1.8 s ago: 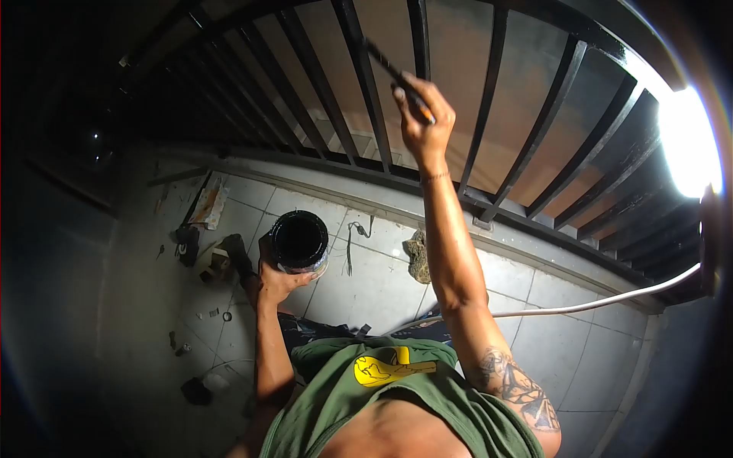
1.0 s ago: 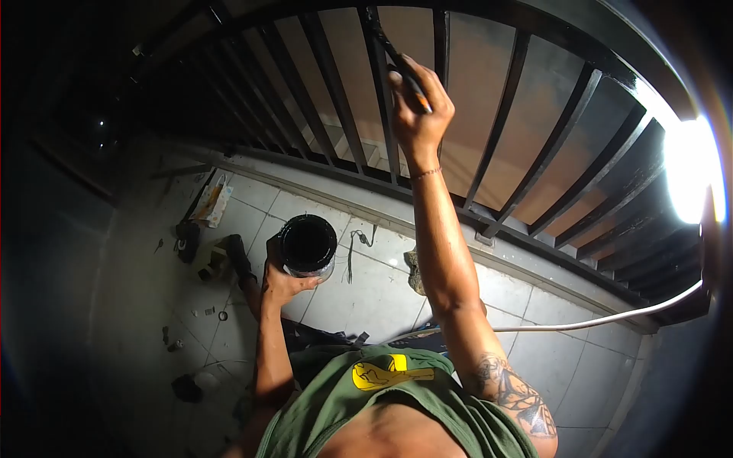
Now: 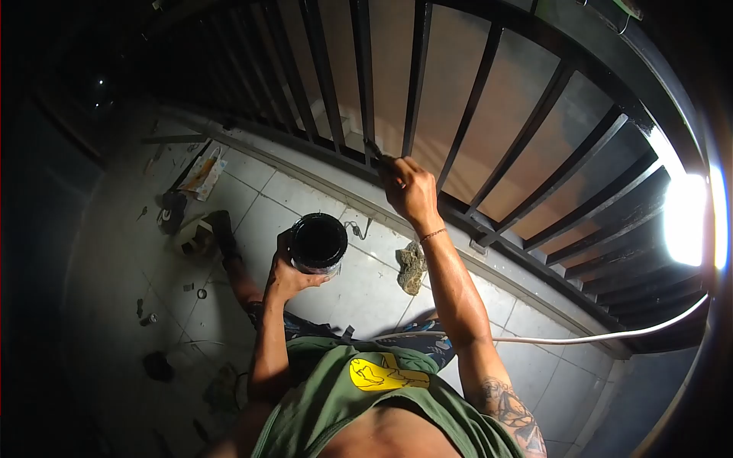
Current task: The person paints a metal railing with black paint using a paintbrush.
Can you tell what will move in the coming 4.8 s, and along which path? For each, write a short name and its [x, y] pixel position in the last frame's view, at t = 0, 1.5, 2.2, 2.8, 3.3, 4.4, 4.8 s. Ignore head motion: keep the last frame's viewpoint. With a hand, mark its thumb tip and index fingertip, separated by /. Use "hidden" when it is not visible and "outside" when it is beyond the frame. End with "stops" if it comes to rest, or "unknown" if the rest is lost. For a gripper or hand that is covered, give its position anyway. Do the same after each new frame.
can of black paint: [317, 244] [306, 251] [317, 255] [306, 256] [310, 253] [324, 246] [334, 241]
paintbrush with orange handle tip: [384, 161] [410, 196] [423, 202] [435, 185] [430, 192] [427, 186] [409, 114]
left hand: [327, 280]/[300, 233] [316, 284]/[292, 244] [328, 291]/[303, 248] [312, 288]/[294, 250] [321, 286]/[299, 248] [327, 277]/[308, 234] [335, 269]/[321, 232]
right hand: [387, 170]/[389, 163] [417, 192]/[413, 195] [428, 203]/[427, 205] [444, 185]/[441, 188] [433, 191]/[430, 195] [426, 186]/[430, 183] [407, 137]/[402, 125]

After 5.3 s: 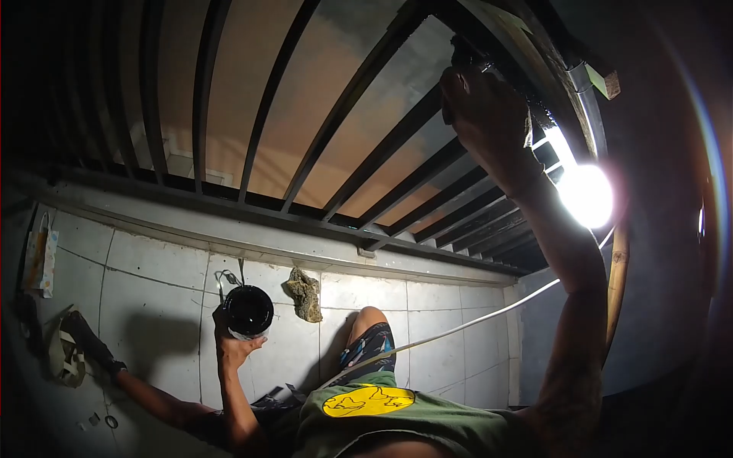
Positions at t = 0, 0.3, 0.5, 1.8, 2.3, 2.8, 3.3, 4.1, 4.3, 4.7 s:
can of black paint: [247, 311] [253, 313] [256, 314] [269, 317] [285, 318] [274, 321] [274, 323] [272, 325] [271, 326] [295, 319]
paintbrush with orange handle tip: [464, 66] [484, 94] [474, 93] [437, 160] [559, 116] [442, 158] [374, 211] [349, 235] [391, 214] [375, 223]
left hand: [264, 340]/[232, 310] [271, 343]/[239, 312] [271, 344]/[240, 312] [287, 352]/[250, 312] [302, 353]/[265, 312] [291, 355]/[252, 312] [294, 355]/[254, 315] [293, 357]/[252, 317] [295, 358]/[252, 319] [312, 355]/[278, 313]
right hand: [452, 93]/[449, 79] [470, 127]/[470, 102] [473, 129]/[468, 104] [444, 174]/[442, 161] [550, 120]/[559, 109] [447, 188]/[451, 180] [384, 231]/[378, 219] [348, 245]/[349, 238] [389, 227]/[393, 216] [386, 218]/[381, 225]

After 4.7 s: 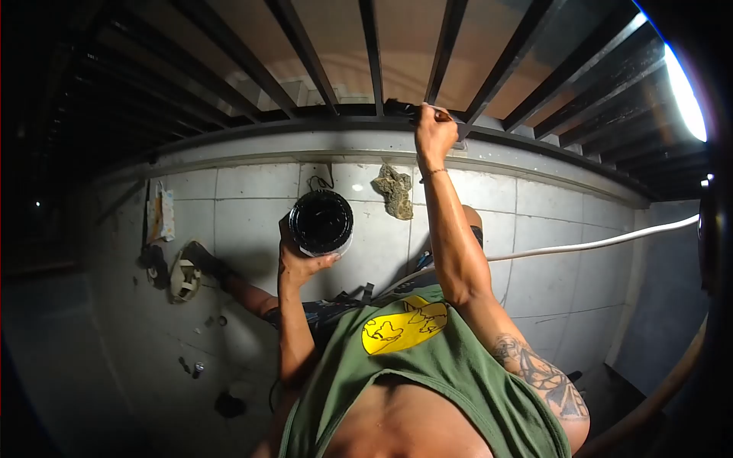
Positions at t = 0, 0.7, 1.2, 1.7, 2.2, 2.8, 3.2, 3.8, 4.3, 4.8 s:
can of black paint: [322, 223] [330, 225] [333, 223] [334, 222] [336, 220] [343, 221] [332, 220] stops
paintbrush with orange handle tip: [416, 111] [424, 51] [428, 15] [423, 41] outside [424, 14] outside outside outside outside
left hand: [337, 259]/[305, 218] [352, 262]/[320, 217] [355, 261]/[323, 215] [353, 259]/[317, 212] [356, 257]/[319, 211] [361, 259]/[324, 209] [350, 257]/[314, 209] stops
right hand: [427, 103]/[428, 111] [448, 47]/[436, 54] [436, 1]/[436, 15] [449, 36]/[434, 40] outside [437, 0]/[439, 7] outside outside outside outside

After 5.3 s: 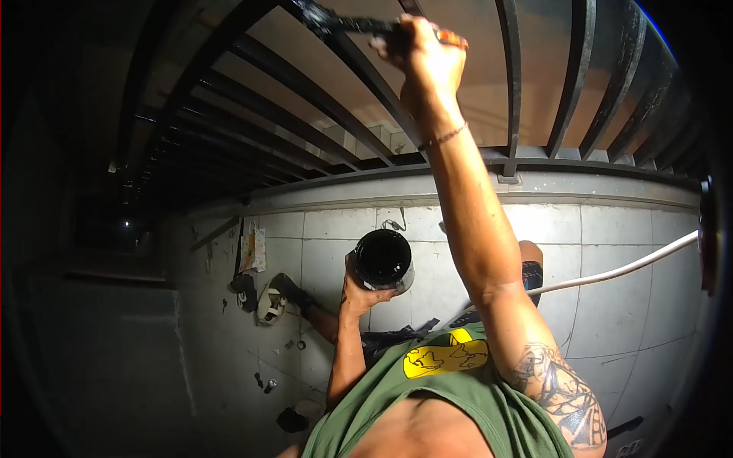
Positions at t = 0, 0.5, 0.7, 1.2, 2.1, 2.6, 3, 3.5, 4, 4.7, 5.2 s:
paintbrush with orange handle tip: [384, 27] [430, 64] [441, 131] [444, 145] [447, 147] [456, 160] [444, 149] [449, 148] [439, 126] [419, 82] [450, 150]
right hand: [413, 18]/[402, 22] [451, 61]/[443, 65] [453, 121]/[446, 127] [448, 139]/[451, 144] [451, 139]/[454, 144] [465, 152]/[461, 158] [442, 144]/[446, 150] [460, 139]/[455, 143] [441, 136]/[445, 123] [410, 88]/[416, 75] [451, 149]/[454, 142]

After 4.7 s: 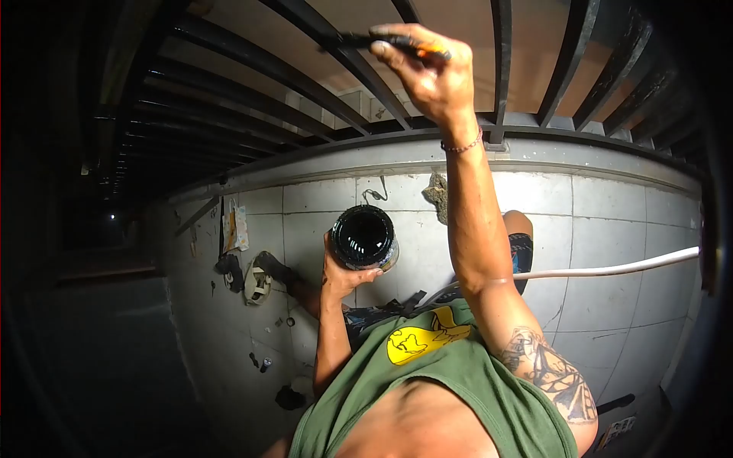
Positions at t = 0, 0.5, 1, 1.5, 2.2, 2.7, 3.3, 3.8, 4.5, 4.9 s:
can of black paint: [364, 238] [359, 240] [357, 241] [358, 242] [360, 243] [346, 246] [344, 247] [348, 245] stops
paintbrush with orange handle tip: [384, 44] [428, 118] outside [346, 33] [331, 119] [317, 95] [283, 44] [263, 35] [309, 78] [296, 59]
left hand: [383, 274]/[349, 229] [377, 273]/[344, 231] [376, 274]/[341, 231] [375, 277]/[343, 234] [375, 277]/[342, 233] [365, 279]/[330, 238] [363, 279]/[329, 239] [364, 278]/[330, 239] stops
right hand: [373, 52]/[381, 36] [429, 117]/[433, 110] outside [363, 62]/[360, 37] [342, 133]/[335, 114] [326, 112]/[324, 91] [275, 47]/[277, 37] [259, 27]/[255, 23] [311, 81]/[310, 73] [293, 56]/[290, 48]

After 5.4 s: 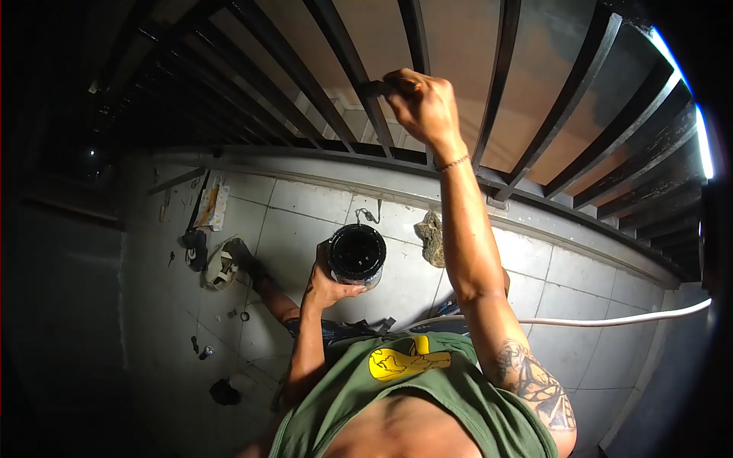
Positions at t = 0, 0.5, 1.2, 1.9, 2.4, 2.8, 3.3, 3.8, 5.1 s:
can of black paint: [356, 254] [357, 254] [357, 254] [427, 225] [413, 246] [416, 251] [408, 244] [414, 238] [416, 233]
paintbrush with orange handle tip: [386, 87] [388, 90] [392, 18] [443, 228] [426, 243] [424, 247] [443, 246] [454, 243] [433, 231]
right hand: [392, 86]/[392, 76] [392, 92]/[392, 80] [393, 20]/[402, 14] [443, 242]/[444, 228] [428, 257]/[421, 243] [426, 256]/[421, 244] [438, 254]/[437, 240] [449, 249]/[450, 236] [443, 251]/[439, 237]

